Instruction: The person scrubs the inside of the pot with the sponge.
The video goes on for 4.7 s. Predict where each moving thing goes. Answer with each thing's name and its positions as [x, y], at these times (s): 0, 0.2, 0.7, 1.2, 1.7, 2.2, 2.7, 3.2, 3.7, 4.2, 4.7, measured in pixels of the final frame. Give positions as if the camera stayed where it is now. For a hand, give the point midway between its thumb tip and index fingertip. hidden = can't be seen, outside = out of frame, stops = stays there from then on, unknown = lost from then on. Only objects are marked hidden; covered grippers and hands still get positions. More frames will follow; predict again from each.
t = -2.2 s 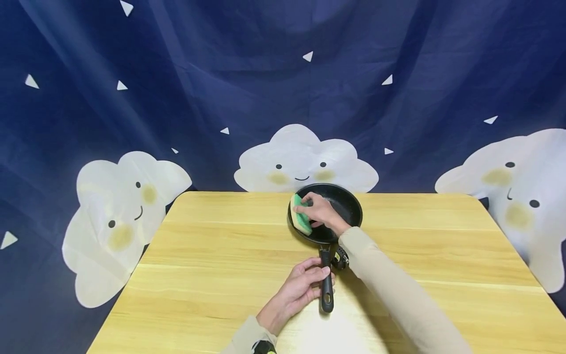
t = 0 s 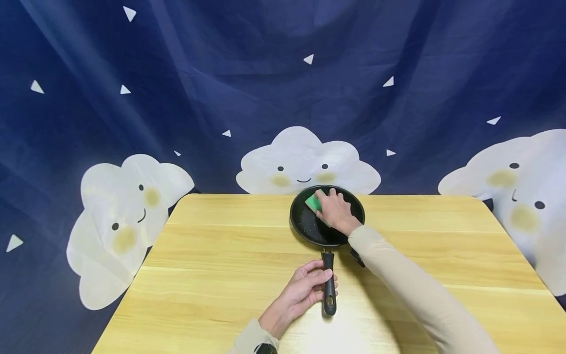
green and yellow sponge: [316, 205] [318, 204] [323, 207] [326, 211] [327, 216] [324, 221] [322, 223] [320, 226] [317, 227] [315, 229] [311, 229]
right hand: [315, 205] [318, 205] [323, 209] [324, 214] [327, 218] [324, 225] [324, 227] [321, 229] [318, 231] [315, 229] [309, 228]

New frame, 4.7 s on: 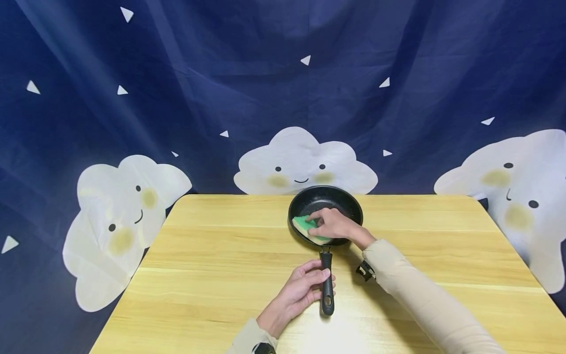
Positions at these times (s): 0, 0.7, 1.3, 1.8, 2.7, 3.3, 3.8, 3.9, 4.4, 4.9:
green and yellow sponge: [309, 229] [303, 226] [301, 221] [301, 215] [304, 207] [306, 198] [311, 195] [314, 193] [322, 194] [329, 199]
right hand: [307, 228] [300, 222] [296, 217] [296, 211] [301, 203] [306, 198] [312, 198] [315, 198] [323, 200] [329, 204]

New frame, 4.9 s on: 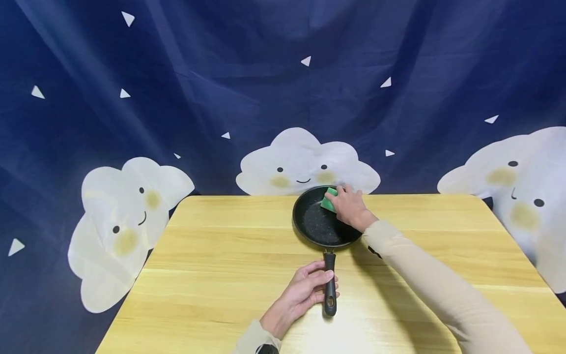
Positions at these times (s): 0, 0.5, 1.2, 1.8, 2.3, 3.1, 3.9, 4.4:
green and yellow sponge: [331, 200] [333, 206] [333, 220] [328, 225] [325, 230] [317, 231] [309, 230] [307, 226]
right hand: [331, 204] [333, 209] [334, 222] [328, 228] [324, 231] [314, 231] [305, 227] [301, 223]

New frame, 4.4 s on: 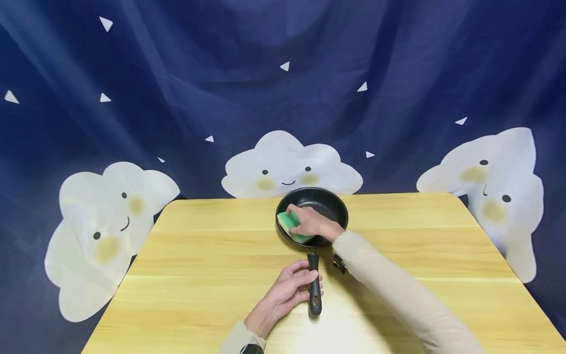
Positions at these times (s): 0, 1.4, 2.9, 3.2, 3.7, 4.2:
green and yellow sponge: [292, 226] [296, 211] [311, 205] [313, 210] [312, 223] [308, 228]
right hand: [286, 224] [292, 209] [312, 207] [311, 210] [311, 223] [308, 230]

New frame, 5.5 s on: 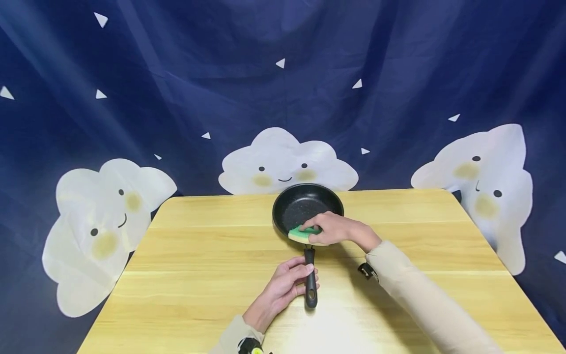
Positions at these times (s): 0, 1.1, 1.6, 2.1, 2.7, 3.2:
green and yellow sponge: [302, 235] [335, 224] [365, 215] [374, 222] [377, 226] [378, 227]
right hand: [304, 237] [334, 223] [364, 213] [375, 219] [378, 224] [376, 226]

